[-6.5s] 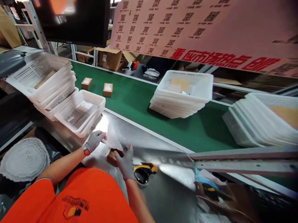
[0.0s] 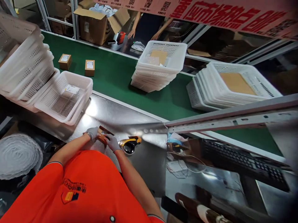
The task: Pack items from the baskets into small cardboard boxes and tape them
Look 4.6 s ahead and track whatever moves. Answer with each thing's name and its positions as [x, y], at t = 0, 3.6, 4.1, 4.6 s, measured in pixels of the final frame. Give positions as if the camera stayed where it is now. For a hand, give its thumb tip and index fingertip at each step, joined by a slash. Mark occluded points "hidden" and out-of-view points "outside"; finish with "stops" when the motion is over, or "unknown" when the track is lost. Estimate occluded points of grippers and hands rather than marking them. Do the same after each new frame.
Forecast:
small brown cardboard box: [102, 136] [105, 139] [106, 137] [108, 141]
yellow and black tape dispenser: [129, 145] hidden [117, 158] [118, 148]
left hand: [100, 137]/[97, 133] [104, 132]/[100, 135] [108, 148]/[115, 145] [111, 144]/[113, 137]

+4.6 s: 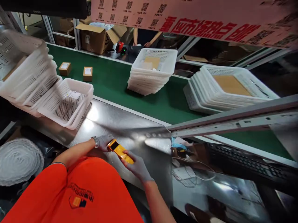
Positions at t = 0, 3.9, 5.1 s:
small brown cardboard box: [109, 144] [106, 129] [106, 129]
yellow and black tape dispenser: [120, 152] [137, 143] [137, 143]
white shipping label: [73, 97] [116, 138] [122, 146]
left hand: [113, 148]/[114, 141] [108, 144]/[117, 142] [129, 161]/[126, 157]
right hand: [123, 159]/[122, 152] [121, 139]/[116, 137] [134, 170]/[127, 165]

